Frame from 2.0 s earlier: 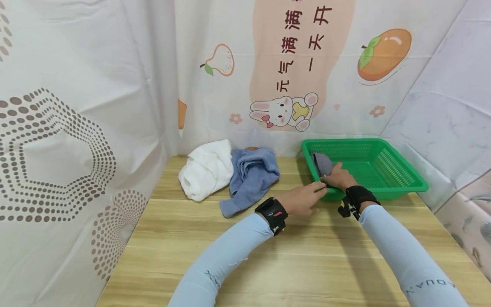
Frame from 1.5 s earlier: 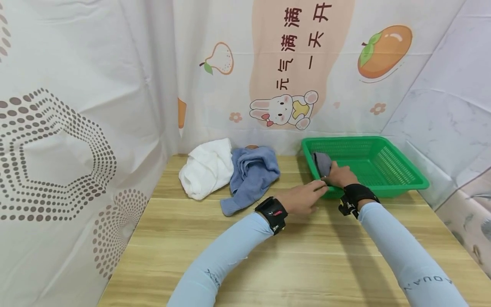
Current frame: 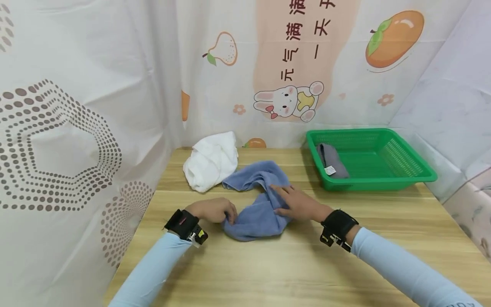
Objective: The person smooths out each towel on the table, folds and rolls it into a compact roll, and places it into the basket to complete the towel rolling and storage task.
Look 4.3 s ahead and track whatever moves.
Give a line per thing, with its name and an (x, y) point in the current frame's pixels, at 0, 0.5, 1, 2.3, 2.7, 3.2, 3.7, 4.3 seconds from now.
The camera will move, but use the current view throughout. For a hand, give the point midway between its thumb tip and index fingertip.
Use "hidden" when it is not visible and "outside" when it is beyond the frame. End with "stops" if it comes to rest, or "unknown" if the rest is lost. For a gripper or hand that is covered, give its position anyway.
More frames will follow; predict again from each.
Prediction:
blue towel: (261, 205) (263, 227) (263, 221) (268, 211) (284, 207) (287, 211) (308, 222) (284, 221)
left hand: (230, 220) (249, 218) (218, 191) (200, 216) (242, 209) (206, 204) (175, 202) (182, 192)

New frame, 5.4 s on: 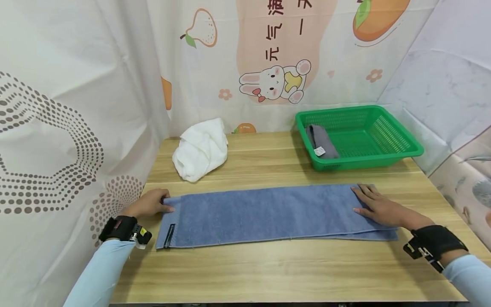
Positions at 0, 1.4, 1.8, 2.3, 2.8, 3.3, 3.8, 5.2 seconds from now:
blue towel: (275, 216) (284, 216) (275, 213) (279, 217) (279, 218) (273, 216) (273, 213) (266, 199)
left hand: (173, 208) (236, 210) (227, 214) (225, 216) (234, 213) (230, 215) (253, 235) (254, 248)
right hand: (360, 201) (268, 188) (294, 173) (321, 185) (324, 186) (311, 178) (277, 180) (293, 238)

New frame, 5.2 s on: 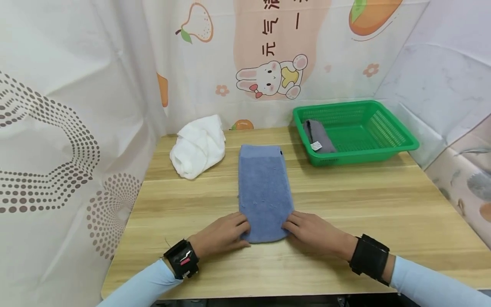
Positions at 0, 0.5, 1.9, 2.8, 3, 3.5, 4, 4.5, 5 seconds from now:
blue towel: (264, 194) (263, 188) (263, 183) (260, 181) stops
left hand: (252, 243) (254, 221) (259, 210) (257, 208) (257, 211) (255, 206) (253, 200) (252, 198) (255, 205)
right hand: (290, 232) (293, 221) (292, 212) (292, 205) (288, 211) (290, 202) (287, 195) (286, 194) (286, 201)

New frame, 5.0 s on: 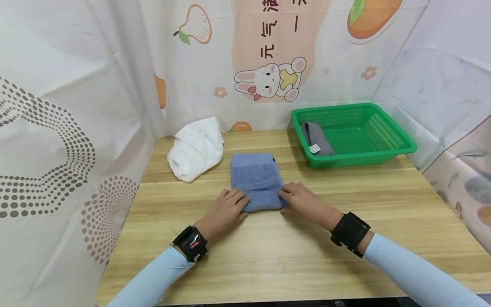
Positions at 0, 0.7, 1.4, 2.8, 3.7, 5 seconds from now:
left hand: (253, 208) (247, 202) (247, 195) stops
right hand: (284, 203) (284, 197) (284, 197) (278, 191) (276, 199) (277, 189)

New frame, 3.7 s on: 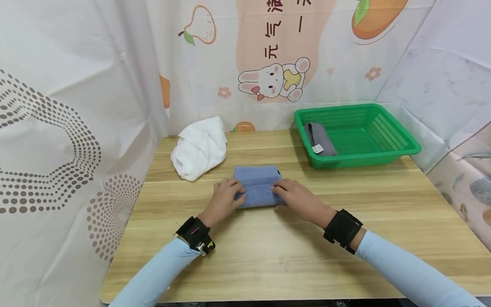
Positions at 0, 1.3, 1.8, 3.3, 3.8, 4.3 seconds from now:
right hand: (279, 199) (280, 189) (279, 194) (277, 192) stops

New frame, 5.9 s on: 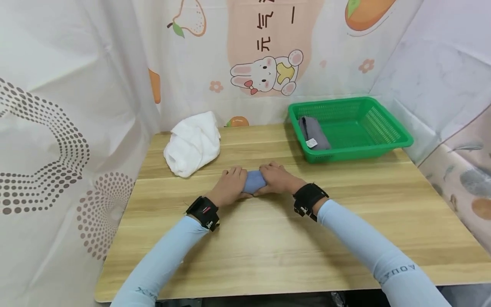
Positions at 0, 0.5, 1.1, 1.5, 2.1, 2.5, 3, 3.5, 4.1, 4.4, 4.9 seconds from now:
blue towel: (254, 182) (250, 181) (252, 178) (253, 177) (268, 156) (298, 129) (301, 127) (301, 124) (306, 120) (309, 119) (314, 121)
left hand: (252, 187) (252, 187) (250, 179) (250, 177) (249, 165) (300, 163) (314, 161) (315, 160) stops
right hand: (260, 185) (262, 179) (261, 178) (262, 178) (287, 158) (315, 136) (319, 135) (320, 130) (326, 127) (328, 127) (332, 128)

